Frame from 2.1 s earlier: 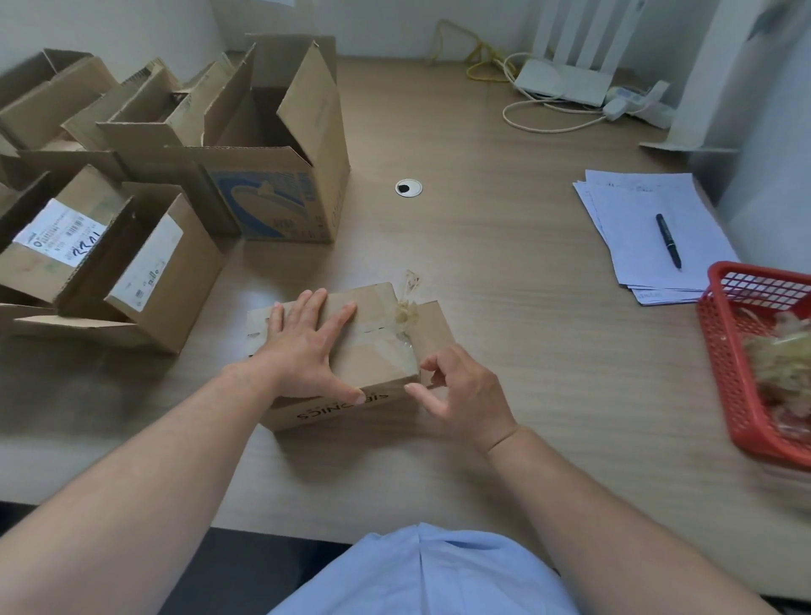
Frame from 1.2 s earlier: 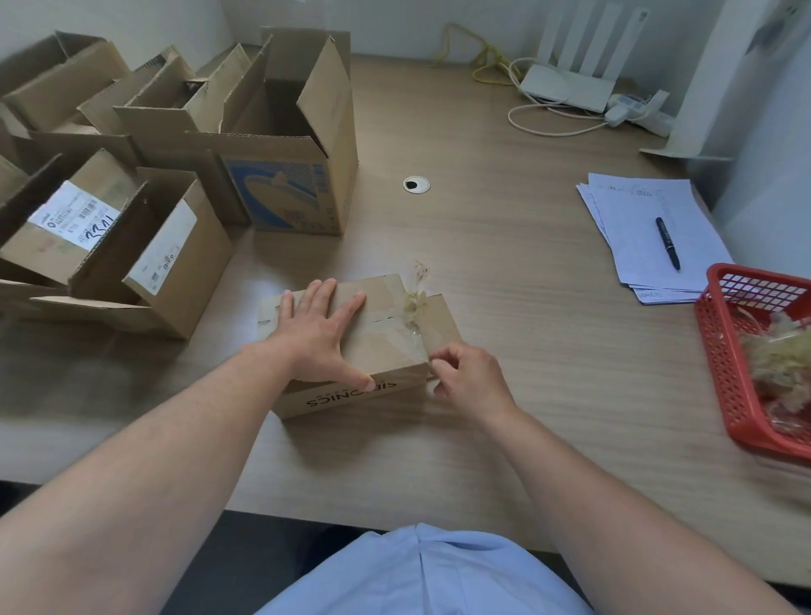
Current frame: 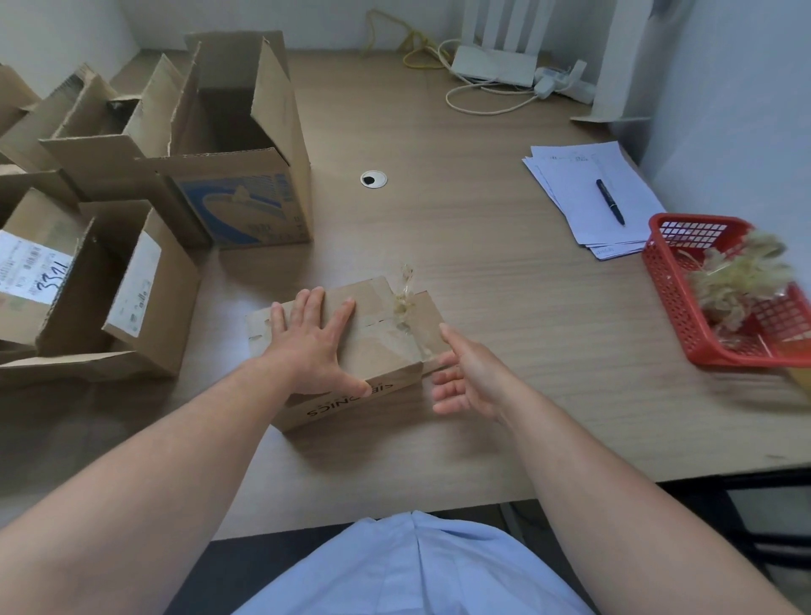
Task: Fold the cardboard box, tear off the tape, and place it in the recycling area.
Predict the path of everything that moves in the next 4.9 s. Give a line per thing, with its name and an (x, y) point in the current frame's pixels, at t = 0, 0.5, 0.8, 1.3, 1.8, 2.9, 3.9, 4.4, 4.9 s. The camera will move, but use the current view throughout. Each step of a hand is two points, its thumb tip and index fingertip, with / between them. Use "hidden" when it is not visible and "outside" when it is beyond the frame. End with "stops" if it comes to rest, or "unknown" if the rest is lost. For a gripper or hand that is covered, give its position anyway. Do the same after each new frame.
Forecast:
SIBIONICS cardboard box: (352, 351) (348, 355) (344, 363) (347, 366) (338, 368) (553, 343) (568, 327) (567, 331) (512, 341)
crumpled strip of yellowish tape: (403, 301) (403, 301) (411, 314) (407, 327) (399, 328) (670, 251) (715, 261) hidden hidden
left hand: (370, 390)/(349, 294) (363, 399)/(351, 298) (359, 410)/(352, 306) (361, 413)/(354, 309) (365, 412)/(354, 308) (579, 375)/(554, 283) (597, 361)/(564, 273) (597, 367)/(567, 276) (535, 374)/(479, 294)
right hand: (433, 334)/(431, 365) (428, 328)/(429, 332) (423, 295)/(437, 301) (421, 322)/(423, 305) (395, 344)/(402, 316) (686, 262)/(700, 258) (728, 268)/(733, 244) (686, 265)/(681, 249) (541, 333)/(564, 293)

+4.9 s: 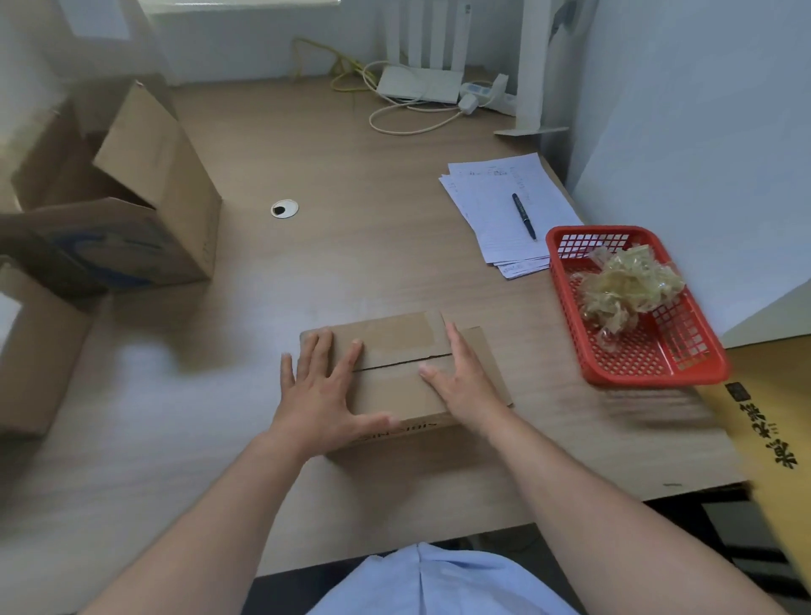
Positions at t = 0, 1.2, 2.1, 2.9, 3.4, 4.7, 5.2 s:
SIBIONICS cardboard box: (387, 378) (371, 368) (378, 367) (381, 381) (389, 375) (373, 370) (347, 355)
left hand: (396, 416)/(353, 330) (347, 408)/(303, 340) (342, 445)/(316, 366) (382, 394)/(292, 348) (322, 380)/(317, 388) (287, 321)/(317, 328) (293, 356)/(290, 348)
right hand: (418, 367)/(449, 322) (418, 294)/(440, 321) (421, 305)/(429, 308) (424, 353)/(431, 354) (468, 337)/(480, 350) (436, 315)/(427, 311) (405, 331)/(419, 306)

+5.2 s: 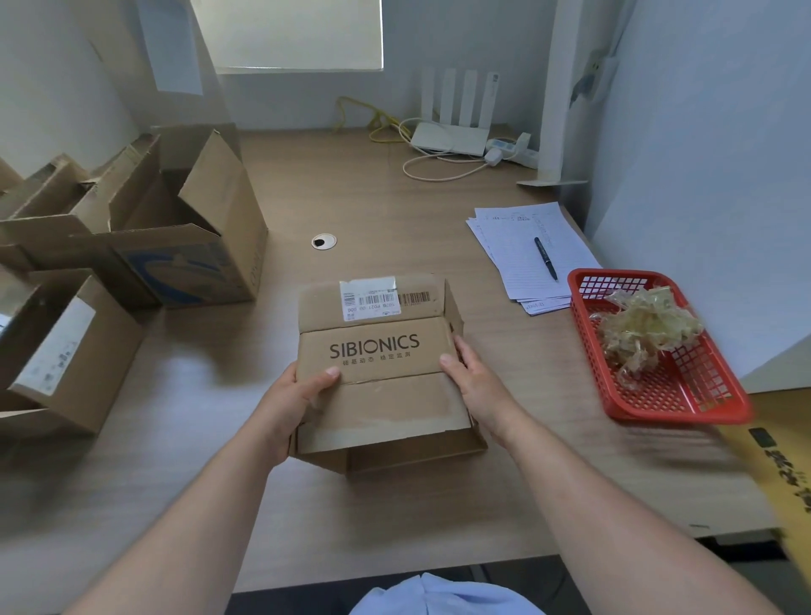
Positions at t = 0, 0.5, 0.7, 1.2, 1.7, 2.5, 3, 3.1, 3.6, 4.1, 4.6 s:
SIBIONICS cardboard box: (383, 374) (381, 404) (385, 409) (390, 419) (396, 424) (393, 406) (462, 425) (493, 433) outside outside outside
left hand: (336, 370)/(331, 364) (302, 415)/(291, 397) (321, 420)/(287, 382) (342, 432)/(318, 390) (348, 433)/(319, 392) (341, 448)/(288, 408) (381, 471)/(360, 397) (417, 484)/(401, 402) outside outside outside
right hand: (439, 354)/(450, 333) (413, 430)/(414, 388) (415, 439)/(411, 394) (379, 402)/(387, 359) (374, 408)/(377, 369) (473, 425)/(507, 399) (559, 514)/(592, 462) (618, 558)/(662, 507) outside unknown

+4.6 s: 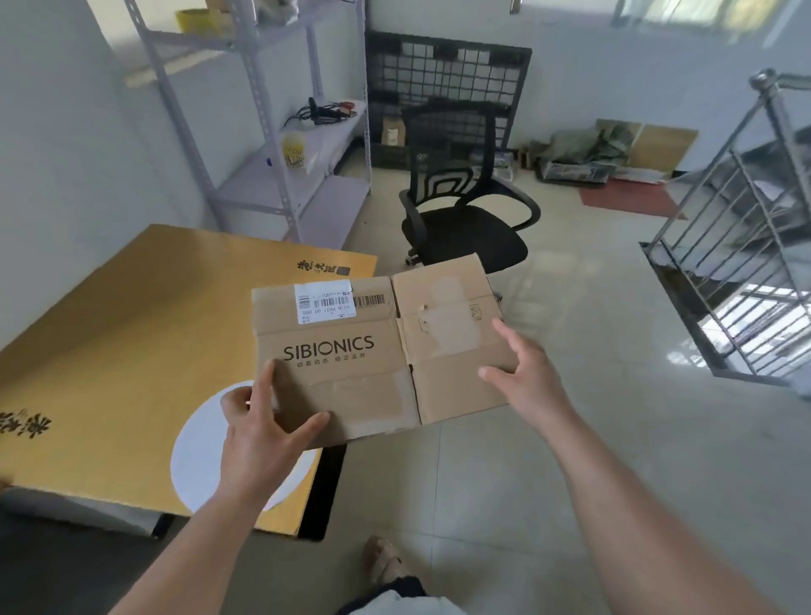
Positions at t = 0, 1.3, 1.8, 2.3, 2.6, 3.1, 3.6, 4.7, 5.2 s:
SIBIONICS cardboard box: (383, 349) (223, 378) (229, 395) (233, 401) (234, 393) (229, 347) (229, 347) hidden hidden
left hand: (323, 414)/(270, 360) (242, 366)/(166, 390) (251, 375)/(197, 388) (243, 353)/(196, 366) (243, 358)/(192, 365) (164, 494)/(98, 533) outside unknown
right hand: (484, 366)/(496, 315) (281, 278)/(256, 256) (277, 293)/(253, 272) (255, 315)/(227, 298) (255, 314)/(224, 297) (181, 422)/(166, 420) outside unknown

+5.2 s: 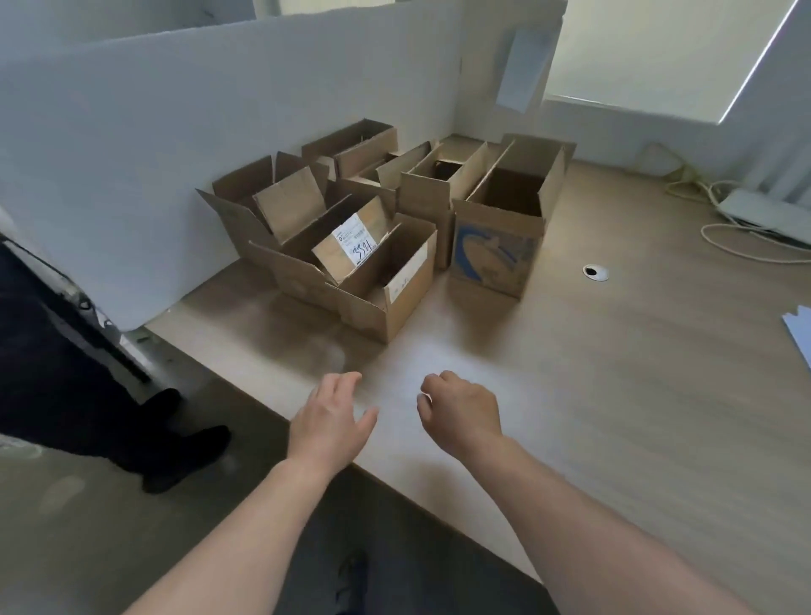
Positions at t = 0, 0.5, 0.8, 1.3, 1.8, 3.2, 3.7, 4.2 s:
small narrow cardboard box with long white label: (390, 279) (390, 279) (409, 280) (481, 301) (474, 303) (497, 335) (495, 364) (490, 358)
open cardboard box with handwritten number label: (323, 254) (323, 254) (323, 254) (370, 265) (371, 265) (375, 255) stops
left hand: (375, 397)/(355, 364) (331, 305)/(325, 287) (355, 276)/(355, 276) (425, 308)/(430, 285) (403, 304)/(405, 267) (504, 338)/(506, 338) (454, 269)/(458, 275) (417, 286)/(430, 310)
right hand: (425, 389)/(428, 391) (362, 304)/(363, 275) (409, 309)/(400, 302) (497, 331)/(483, 322) (444, 342)/(455, 318) (600, 340)/(617, 330) (581, 376)/(570, 376) (584, 326)/(558, 348)

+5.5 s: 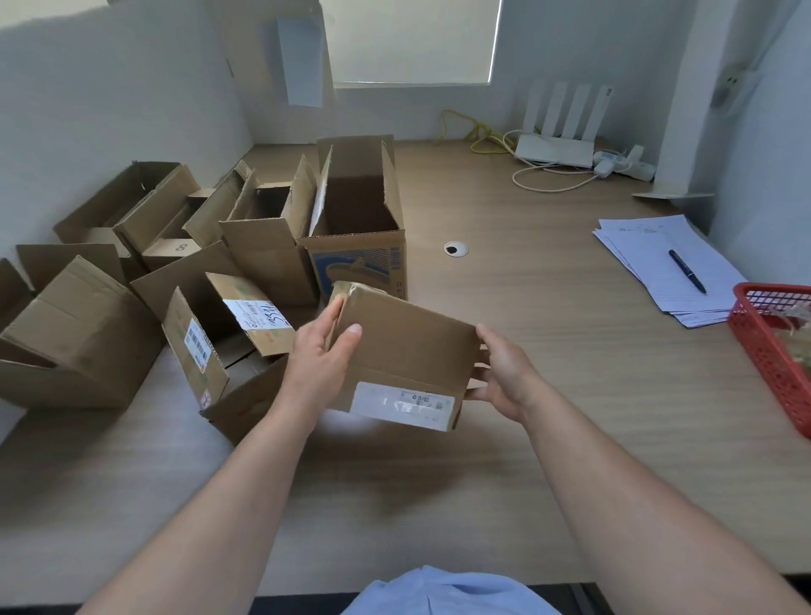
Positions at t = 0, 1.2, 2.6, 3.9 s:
small narrow cardboard box with long white label: (403, 359) (396, 383) (396, 379) (391, 379)
strip of clear tape: (345, 290) (345, 290) (438, 331) (465, 314)
left hand: (355, 321)/(346, 289) (406, 350)/(399, 317) (417, 336)/(412, 301) (426, 365)/(415, 303)
right hand: (473, 332)/(458, 344) (451, 343)/(440, 349) (451, 306)/(453, 311) (465, 342)/(502, 293)

